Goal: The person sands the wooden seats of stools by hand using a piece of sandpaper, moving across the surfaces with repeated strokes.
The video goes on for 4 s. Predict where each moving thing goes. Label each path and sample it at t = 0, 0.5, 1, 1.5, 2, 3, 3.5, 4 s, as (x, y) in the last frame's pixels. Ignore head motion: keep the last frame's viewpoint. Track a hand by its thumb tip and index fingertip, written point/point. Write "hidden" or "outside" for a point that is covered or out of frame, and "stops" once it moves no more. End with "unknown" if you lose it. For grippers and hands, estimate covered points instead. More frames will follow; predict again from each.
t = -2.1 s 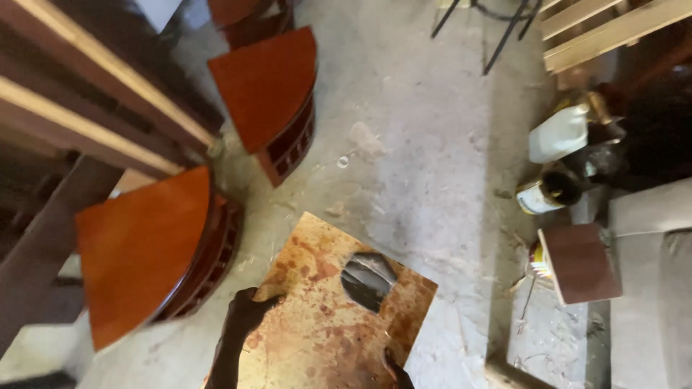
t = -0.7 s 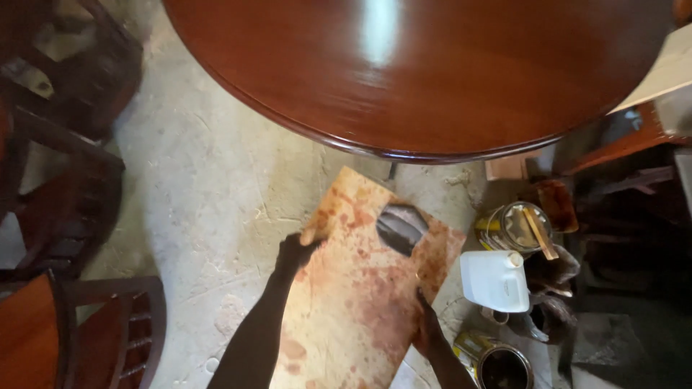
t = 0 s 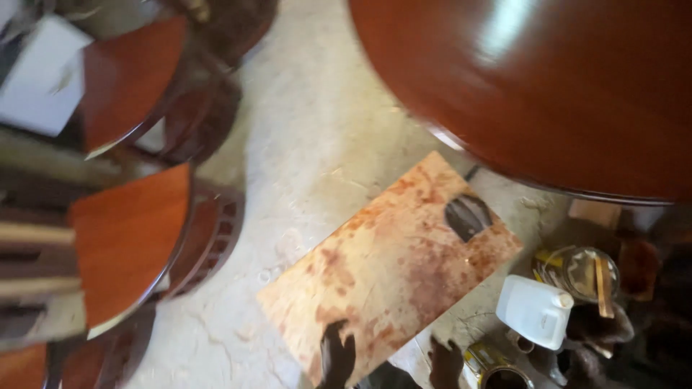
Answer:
left hand: (349, 332)/(344, 317) outside outside outside outside outside outside outside
right hand: (435, 343)/(443, 333) outside outside (593, 231)/(580, 245) outside outside outside outside

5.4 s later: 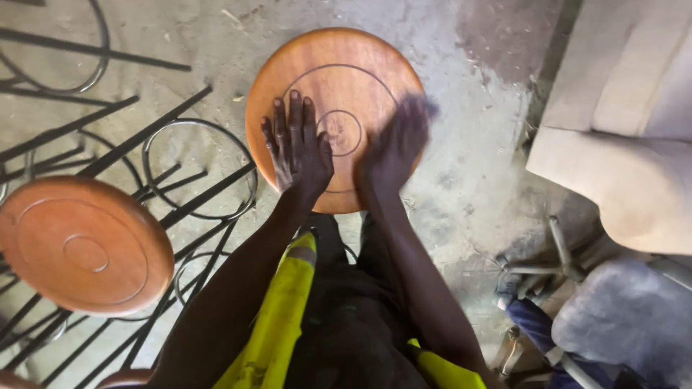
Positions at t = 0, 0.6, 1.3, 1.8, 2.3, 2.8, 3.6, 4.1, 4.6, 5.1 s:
dark piece of sandpaper: (419, 110) (357, 42) (241, 86) (253, 145) (265, 207) (278, 272) (213, 224) (236, 195) (218, 192) (272, 231)
left hand: (326, 134)/(310, 101) (330, 142)/(309, 106) (330, 149)/(317, 128) (335, 137)/(311, 105) (334, 139)/(309, 107) (311, 246)/(329, 213) (261, 186)/(237, 169) (274, 177)/(253, 157) (256, 172)/(234, 151) (300, 211)/(277, 200)
right hand: (367, 128)/(400, 104) (378, 56)/(374, 38) (243, 110)/(253, 109) (428, 121)/(429, 140) (411, 183)/(411, 182) (323, 236)/(322, 221) (314, 159)/(305, 60) (330, 145)/(301, 62) (318, 159)/(303, 57) (314, 158)/(301, 56)

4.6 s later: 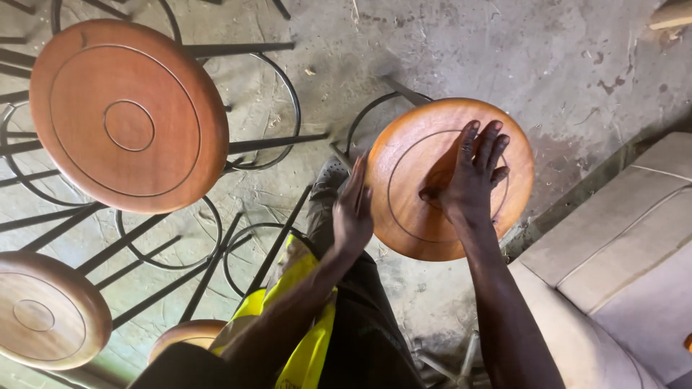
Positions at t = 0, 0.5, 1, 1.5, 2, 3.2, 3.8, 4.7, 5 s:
dark piece of sandpaper: (361, 186) (367, 240) (383, 262) (378, 253) (430, 167) (412, 170) (466, 190) (491, 137) (566, 150)
left hand: (369, 178)/(366, 149) (374, 232)/(354, 207) (385, 270)/(383, 246) (372, 216)/(374, 208) (380, 145)/(381, 148) stops
right hand: (417, 200)/(475, 122) (415, 197)/(476, 121) (427, 187)/(473, 131) (392, 239)/(389, 236) (417, 146)/(438, 160) (396, 171)/(412, 168) (448, 193)/(480, 163) (493, 136)/(494, 146) (500, 135)/(493, 144)

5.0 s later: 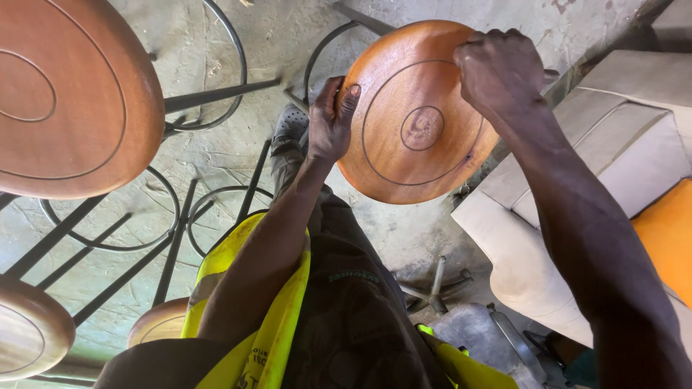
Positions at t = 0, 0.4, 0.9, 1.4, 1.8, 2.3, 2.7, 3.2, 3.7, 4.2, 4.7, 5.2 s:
dark piece of sandpaper: (549, 76) (495, 95) (452, 204) (401, 217) (385, 147) (380, 173) (386, 193) (423, 130) (462, 63) (515, 51) (482, 55) (492, 88)
right hand: (481, 64)/(474, 75) (492, 95)/(493, 96) (450, 195)/(449, 190) (408, 177)/(416, 182) (381, 97)/(383, 105) (371, 129)/(384, 140) (372, 145)/(378, 158) (454, 154)/(451, 161) (463, 70)/(457, 55) (441, 44)/(451, 65) (417, 69)/(409, 72) (493, 91)/(487, 82)

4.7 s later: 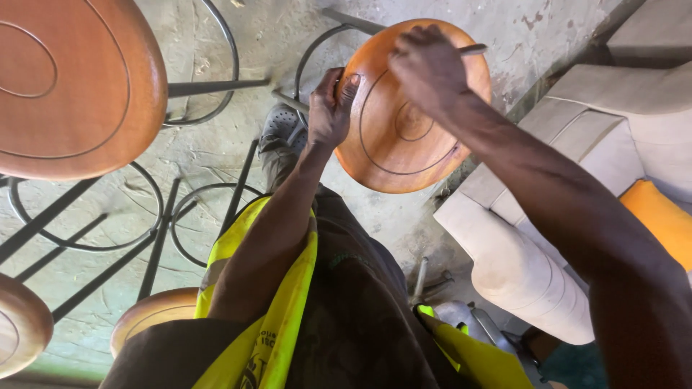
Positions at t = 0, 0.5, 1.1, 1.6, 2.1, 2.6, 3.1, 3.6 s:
dark piece of sandpaper: (470, 50) (477, 84) (402, 203) (466, 172) (421, 185) (423, 179) (407, 162) (391, 145)
left hand: (356, 79)/(353, 80) (355, 79)/(353, 78) (351, 75)/(351, 72) (350, 77)/(342, 62) (402, 69)/(372, 36) (405, 65)/(374, 33) (399, 67)/(369, 32) (382, 60)/(375, 30)
right hand: (411, 62)/(403, 65) (478, 86)/(472, 78) (415, 172)/(416, 177) (473, 180)/(480, 193) (387, 200)/(416, 177) (400, 189)/(414, 164) (388, 177)/(397, 147) (383, 161)/(385, 132)

